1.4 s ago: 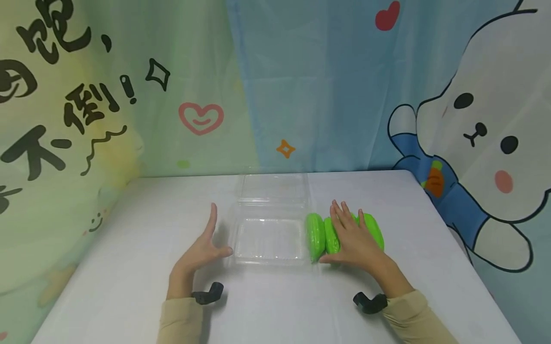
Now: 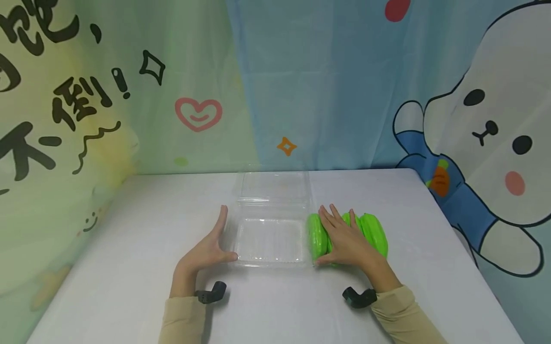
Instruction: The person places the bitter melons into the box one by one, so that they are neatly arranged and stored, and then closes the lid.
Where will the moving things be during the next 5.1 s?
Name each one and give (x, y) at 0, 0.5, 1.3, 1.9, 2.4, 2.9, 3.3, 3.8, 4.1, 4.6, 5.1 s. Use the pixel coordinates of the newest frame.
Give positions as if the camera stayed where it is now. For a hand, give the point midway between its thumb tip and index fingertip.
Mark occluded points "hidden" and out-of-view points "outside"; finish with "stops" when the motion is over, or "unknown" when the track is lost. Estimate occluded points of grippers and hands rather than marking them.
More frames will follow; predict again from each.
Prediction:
green bitter melon: (318, 236) (318, 236) hidden hidden (318, 236) (320, 237) (322, 237) (324, 237) (326, 235) (328, 232) (332, 231)

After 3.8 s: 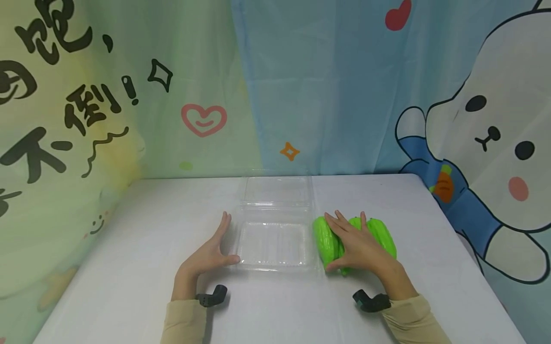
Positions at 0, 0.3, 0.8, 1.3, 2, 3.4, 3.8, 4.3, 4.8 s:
green bitter melon: (326, 241) (329, 239) (331, 236) (335, 235) (333, 230) (286, 231) (280, 232) (272, 233) (261, 234)
right hand: (331, 240) (333, 239) (336, 235) (338, 233) (336, 230) (292, 231) (286, 231) (276, 232) (265, 232)

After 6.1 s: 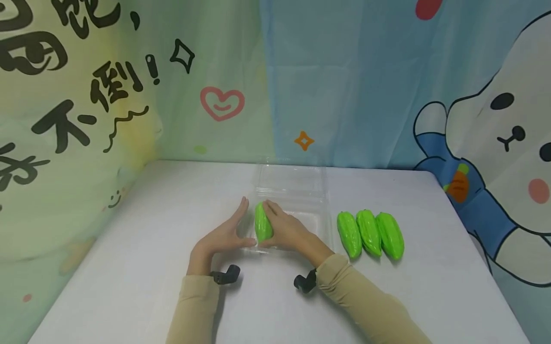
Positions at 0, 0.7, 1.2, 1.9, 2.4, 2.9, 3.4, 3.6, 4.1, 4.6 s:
right hand: (268, 222) (264, 219) (268, 221) (265, 221) (269, 221) (287, 215) (320, 206) (331, 208) (342, 215) (340, 222)

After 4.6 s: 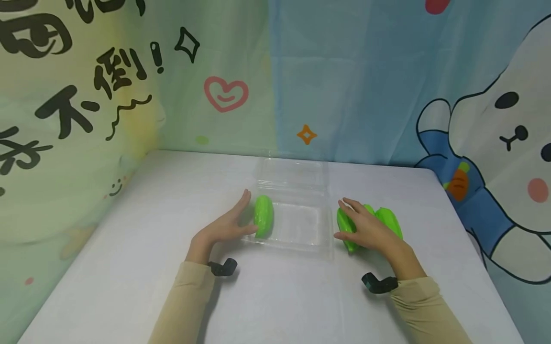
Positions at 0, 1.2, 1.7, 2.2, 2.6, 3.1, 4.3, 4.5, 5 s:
right hand: (342, 217) (347, 230) (347, 228) (345, 222) stops

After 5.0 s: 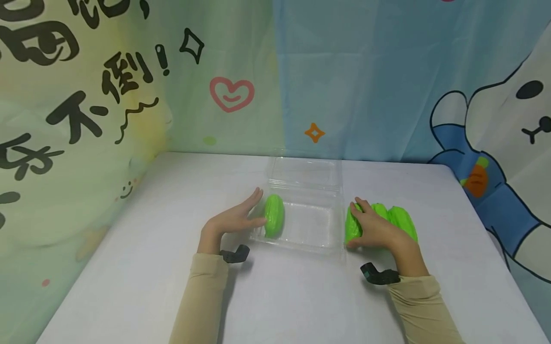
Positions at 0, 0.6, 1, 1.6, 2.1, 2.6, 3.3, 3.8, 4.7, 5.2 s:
green bitter melon: (355, 226) (355, 225) (355, 226) (355, 225) (358, 216) (362, 207) (346, 202) (327, 210) (306, 217) (299, 219)
right hand: (352, 222) (354, 221) (353, 221) (352, 221) (358, 212) (363, 204) (349, 202) (329, 210) (309, 215) (302, 218)

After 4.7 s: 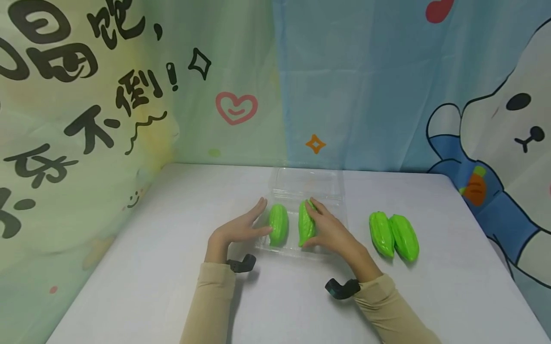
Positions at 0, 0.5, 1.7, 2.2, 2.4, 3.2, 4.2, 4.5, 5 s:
green bitter melon: (307, 224) (301, 226) (299, 225) (299, 225) (297, 226) (299, 230) (294, 229) stops
right hand: (310, 222) (304, 224) (302, 225) (302, 225) (302, 226) (307, 229) (304, 228) (304, 227) (324, 216)

